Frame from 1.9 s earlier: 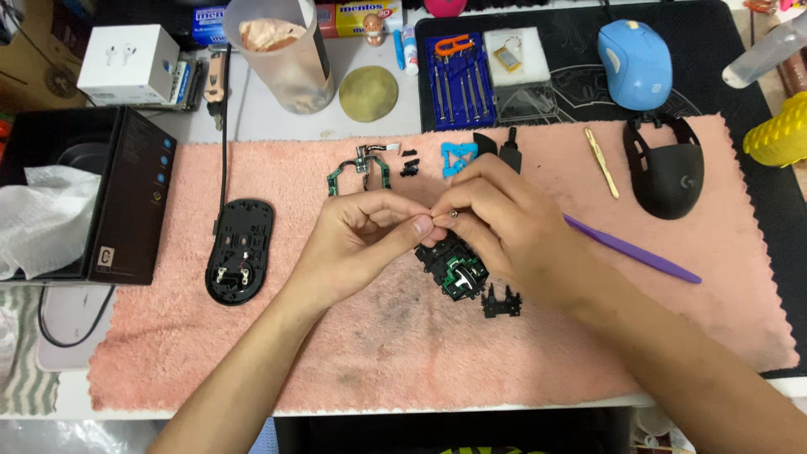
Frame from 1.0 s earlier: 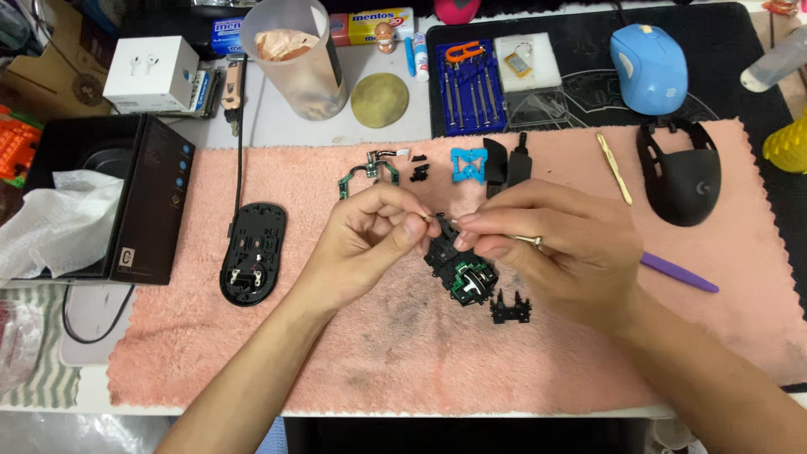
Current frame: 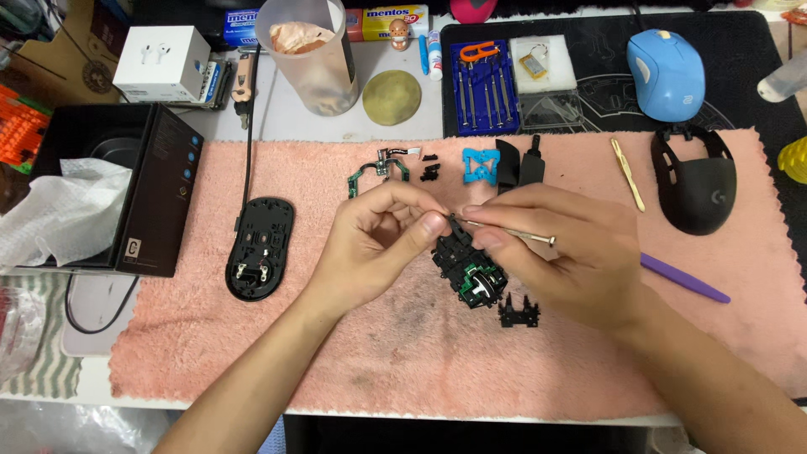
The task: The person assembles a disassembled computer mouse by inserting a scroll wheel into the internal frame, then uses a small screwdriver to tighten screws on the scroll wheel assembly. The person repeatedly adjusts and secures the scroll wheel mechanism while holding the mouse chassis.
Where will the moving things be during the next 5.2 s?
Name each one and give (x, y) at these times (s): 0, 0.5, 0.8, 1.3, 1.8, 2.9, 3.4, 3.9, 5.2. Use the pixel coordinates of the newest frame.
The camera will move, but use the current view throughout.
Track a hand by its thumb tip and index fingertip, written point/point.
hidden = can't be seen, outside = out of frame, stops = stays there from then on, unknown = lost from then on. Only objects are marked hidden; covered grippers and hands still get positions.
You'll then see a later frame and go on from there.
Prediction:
black mouse internal frame with scroll wheel: (467, 267) (467, 267) (467, 267) (467, 267) (464, 271) (448, 262) (441, 251) (444, 249) (450, 264)
small silver precision screwdriver: (508, 231) (491, 226) (511, 229) (545, 233) (581, 237) (530, 270) hidden hidden hidden
left hand: (439, 224)/(443, 214) (443, 225)/(442, 214) (443, 226)/(442, 214) (441, 219)/(436, 205) (464, 318)/(488, 248) (470, 290)/(469, 229) (467, 270)/(484, 233) (453, 239)/(472, 232) (462, 250)/(474, 235)
right hand: (476, 227)/(469, 209) (467, 238)/(456, 207) (470, 230)/(451, 210) (475, 225)/(455, 206) (540, 243)/(502, 225) (549, 292)/(523, 266) (517, 275)/(496, 248) (502, 260)/(484, 235) (484, 244)/(473, 232)

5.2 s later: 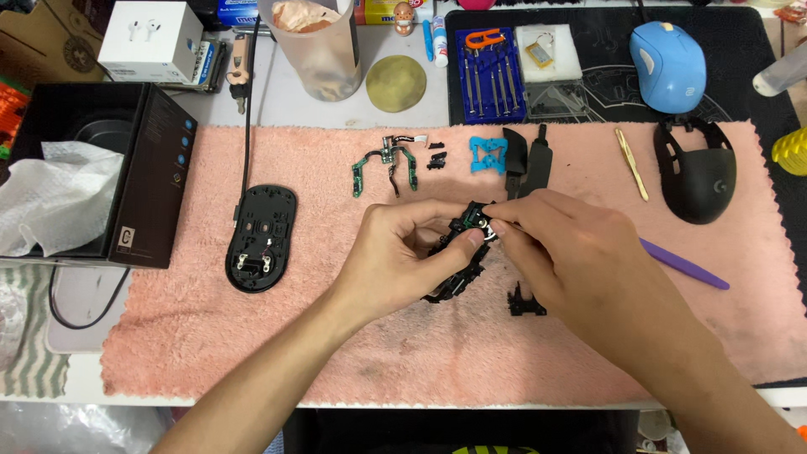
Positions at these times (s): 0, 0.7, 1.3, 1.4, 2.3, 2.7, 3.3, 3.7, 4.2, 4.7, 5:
black mouse internal frame with scroll wheel: (462, 252) (465, 250) (466, 286) (466, 285) (468, 287) (470, 286) (472, 296) (475, 279) (456, 265) (454, 271) (454, 272)
small silver precision screwdriver: hidden (553, 234) (548, 237) (548, 238) (555, 247) (562, 246) (515, 243) (564, 152) (603, 78) (590, 85) (604, 82)
left hand: (477, 237)/(488, 223) (472, 236)/(488, 220) (485, 246)/(496, 235) (483, 243)/(493, 237) (483, 243)/(496, 245) (480, 242)/(498, 247) (494, 255)/(503, 263) (495, 241)/(518, 219) (470, 217)/(489, 205) (460, 221)/(480, 216) (463, 220)/(480, 217)
right hand: (503, 231)/(491, 219) (524, 227)/(517, 229) (515, 233)/(501, 232) (512, 234)/(501, 232) (518, 243)/(507, 249) (520, 240)/(509, 233) (514, 249)/(511, 247) (589, 172)/(584, 173) (597, 84)/(600, 90) (592, 89)/(586, 98) (602, 88)/(603, 101)

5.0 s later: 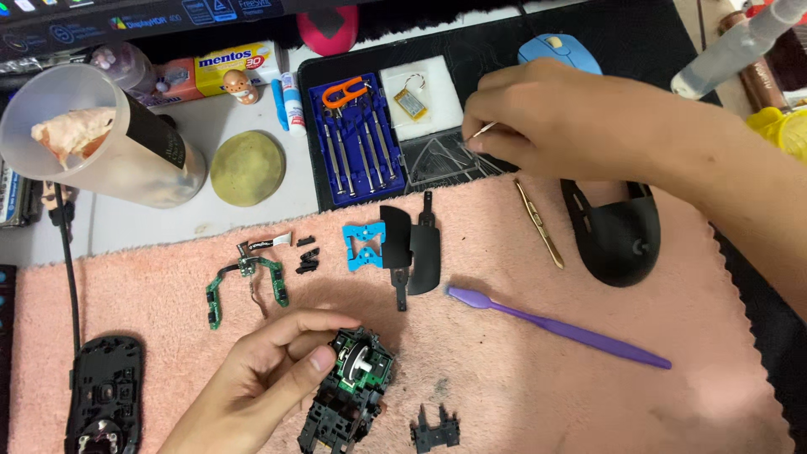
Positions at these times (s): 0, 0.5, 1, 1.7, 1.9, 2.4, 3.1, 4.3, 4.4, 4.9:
black mouse internal frame with scroll wheel: (348, 392) (350, 393) (348, 396) (359, 412) stops
small silver precision screwdriver: (483, 130) (466, 148) (447, 191) (405, 286) (361, 295) (300, 358) (395, 303) (372, 324) (370, 325) (381, 382)
left hand: (327, 353)/(361, 328) (331, 354)/(364, 335) (331, 353)/(362, 333) (348, 389)/(360, 351) (299, 394)/(308, 369) (251, 443)/(245, 414) (311, 364)/(326, 342) (317, 402)/(309, 395) (317, 388)/(306, 387) (315, 395)/(312, 393)
right hand: (481, 140)/(488, 150) (484, 147)/(510, 154) (527, 134)/(500, 159) (398, 311)/(402, 331) (358, 313)/(346, 338) (293, 379)/(305, 417) (393, 325)/(397, 310) (368, 358)/(340, 317) (380, 348)/(340, 297) (373, 378)/(352, 374)

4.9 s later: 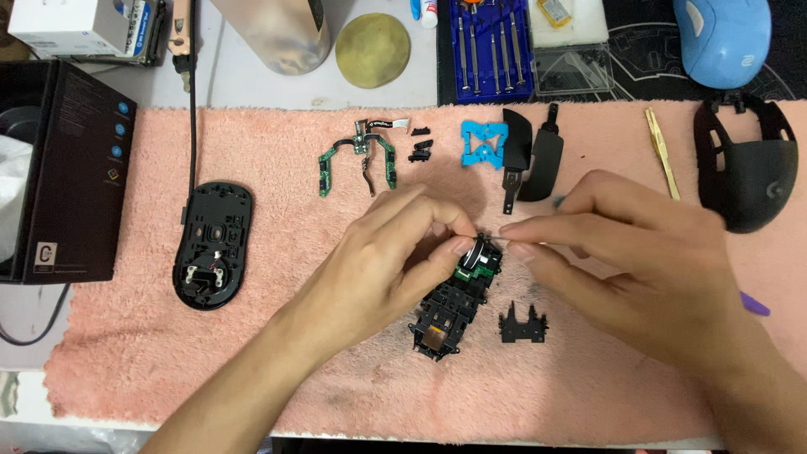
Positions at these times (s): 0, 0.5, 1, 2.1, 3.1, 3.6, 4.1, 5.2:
black mouse internal frame with scroll wheel: (455, 298) (455, 298) (455, 298) (461, 283) (481, 221) (469, 212) (441, 187) (401, 181)
small silver precision screwdriver: (533, 243) (537, 248) hidden (571, 229) (507, 241) (544, 247) (544, 249) (475, 243)
left hand: (468, 243)/(463, 241) (470, 249)/(466, 247) (470, 255)/(465, 244) (484, 317)/(454, 257) (470, 244)/(445, 216) (449, 243)/(448, 154) (439, 245)/(458, 193) (417, 229)/(447, 150)
right hand: (520, 243)/(509, 230) (516, 247)/(498, 236) (508, 252)/(507, 255) (542, 224)/(560, 219) (521, 241)/(540, 250) (556, 251)/(566, 252) (561, 253)/(565, 252) (499, 255)/(503, 257)

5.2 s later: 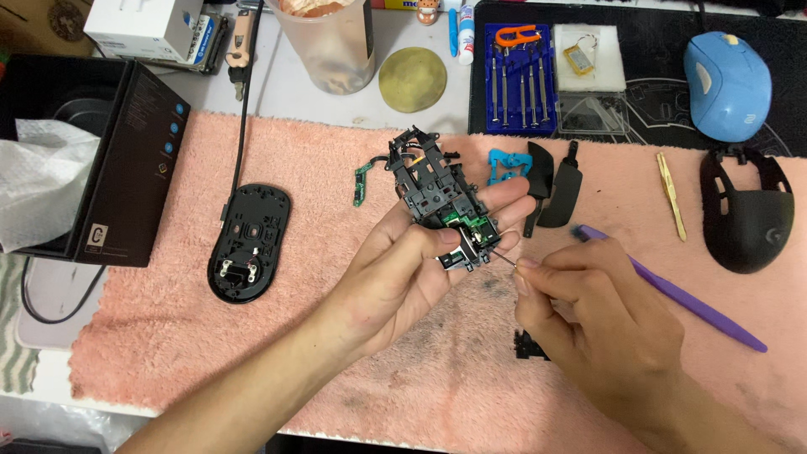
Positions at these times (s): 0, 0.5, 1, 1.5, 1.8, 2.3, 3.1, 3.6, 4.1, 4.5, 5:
black mouse internal frame with scroll wheel: (440, 198) (442, 199) (440, 202) (446, 208) (444, 208) (445, 208) (444, 210) (445, 211) (448, 207) (457, 200) (467, 199)
left hand: (462, 241)/(491, 174) (463, 244)/(496, 177) (465, 242)/(502, 195) (465, 233)/(504, 203) (466, 231)/(499, 201) (464, 232)/(500, 203) (464, 235)/(503, 203) (463, 239)/(504, 206) (483, 265)/(492, 193) (493, 275)/(496, 196) (499, 271)/(492, 201)
right hand: (530, 272)/(534, 274) (531, 266)/(534, 277) (530, 268)/(527, 274) (529, 262)/(528, 271) (530, 264)/(526, 270) (531, 265)/(527, 271) (531, 263)/(521, 268) (530, 262)/(518, 256) (533, 258)/(518, 264) (523, 265)/(513, 273) (516, 274)/(515, 274)

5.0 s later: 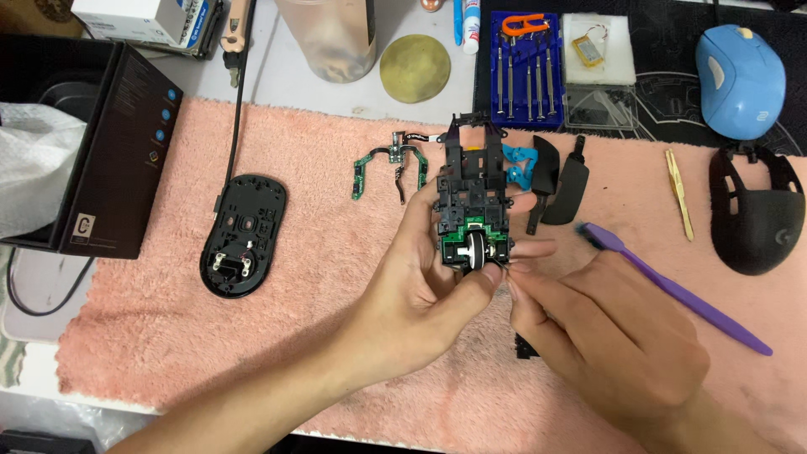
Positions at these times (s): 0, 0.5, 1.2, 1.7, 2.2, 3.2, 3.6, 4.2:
black mouse internal frame with scroll wheel: (473, 194) (475, 195) (469, 194) (469, 194) (464, 190) (473, 189) (473, 192) (453, 188)
small silver precision screwdriver: (506, 267) (499, 271) (495, 273) (498, 275) (498, 272) (513, 265) (541, 282) (547, 278)
left hand: (505, 270)/(499, 196) (499, 261)/(492, 180) (496, 262)/(490, 201) (496, 258)/(492, 201) (489, 257)/(485, 194) (504, 271)/(504, 194) (504, 268)/(502, 196) (492, 255)/(491, 191)
right hand: (522, 273)/(521, 273) (514, 280)/(511, 281) (518, 285)/(509, 283) (523, 299)/(514, 287) (521, 283)/(511, 284) (536, 259)/(529, 273) (539, 260)/(535, 276) (542, 261)/(540, 265)

